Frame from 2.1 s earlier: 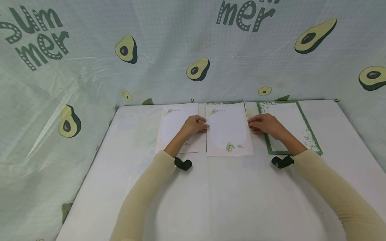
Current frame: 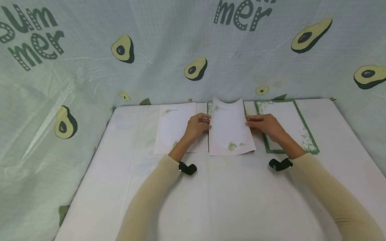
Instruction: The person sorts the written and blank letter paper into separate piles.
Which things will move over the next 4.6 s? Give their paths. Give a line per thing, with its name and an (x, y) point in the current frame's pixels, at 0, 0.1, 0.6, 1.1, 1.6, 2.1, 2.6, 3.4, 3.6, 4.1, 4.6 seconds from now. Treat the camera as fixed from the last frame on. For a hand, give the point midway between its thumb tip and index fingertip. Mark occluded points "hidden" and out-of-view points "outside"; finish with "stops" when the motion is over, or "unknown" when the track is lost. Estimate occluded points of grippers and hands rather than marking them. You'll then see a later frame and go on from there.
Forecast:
pale pink letter paper with writing: (230, 127) (230, 127) (229, 125) (227, 123) (228, 126) (229, 127) (229, 126) (228, 120) (226, 119) (226, 118) (224, 117)
left hand: (209, 122) (208, 121) (206, 119) (203, 118) (206, 119) (207, 120) (206, 120) (204, 118) (203, 118) (202, 114) (199, 114)

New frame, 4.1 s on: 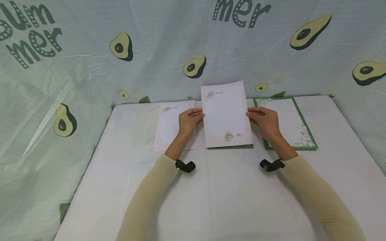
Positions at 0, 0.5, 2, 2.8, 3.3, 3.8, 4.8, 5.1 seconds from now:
pale pink letter paper with writing: (226, 115) (223, 115) (206, 115) (197, 116) (190, 116) (180, 118) (175, 123) (176, 124)
left hand: (201, 112) (198, 112) (182, 112) (174, 112) (167, 112) (157, 113) (153, 117) (155, 118)
right hand: (245, 111) (242, 112) (225, 114) (216, 114) (208, 115) (198, 117) (191, 119) (193, 120)

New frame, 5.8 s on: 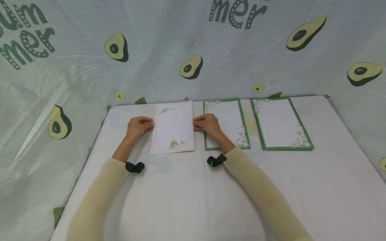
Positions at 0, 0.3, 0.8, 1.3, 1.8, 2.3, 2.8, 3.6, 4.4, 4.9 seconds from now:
left hand: (150, 122) (152, 120) (164, 122) (169, 124) (180, 124) (190, 123) (195, 123) (200, 121) (201, 120) (203, 119)
right hand: (191, 121) (193, 120) (209, 120) (228, 121) (239, 121) (244, 121) (244, 122) (242, 120) stops

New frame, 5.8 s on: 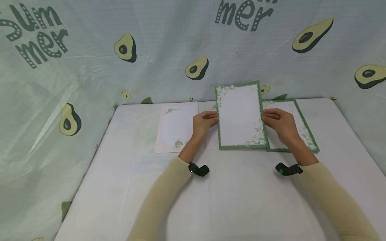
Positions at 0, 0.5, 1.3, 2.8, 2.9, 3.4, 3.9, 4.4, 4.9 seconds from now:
green-bordered blank letter paper: (241, 116) (252, 118) (276, 116) (288, 124) stops
left hand: (215, 115) (226, 117) (249, 116) (263, 120) (263, 120) (263, 121) (251, 120) (221, 119) (208, 119)
right hand: (261, 114) (274, 115) (298, 114) (305, 119) (305, 119) (303, 121) (309, 121) (304, 120) (299, 117)

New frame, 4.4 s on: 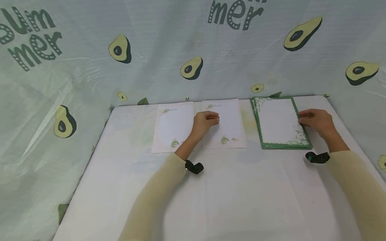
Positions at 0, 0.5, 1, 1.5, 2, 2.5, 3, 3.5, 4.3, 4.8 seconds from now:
pale pink letter paper with writing: (223, 124) (223, 124) (223, 124) (223, 124) (224, 122) (222, 121) (216, 117) (210, 115) (194, 116) (184, 118)
left hand: (216, 118) (203, 118) (198, 116) (200, 115) (203, 115) (200, 114) (194, 112) (188, 111) (173, 111) (162, 113)
right hand: (297, 117) (293, 114) (257, 115) (241, 119) (240, 118) (239, 114) (235, 112) (230, 109) (215, 113) (204, 116)

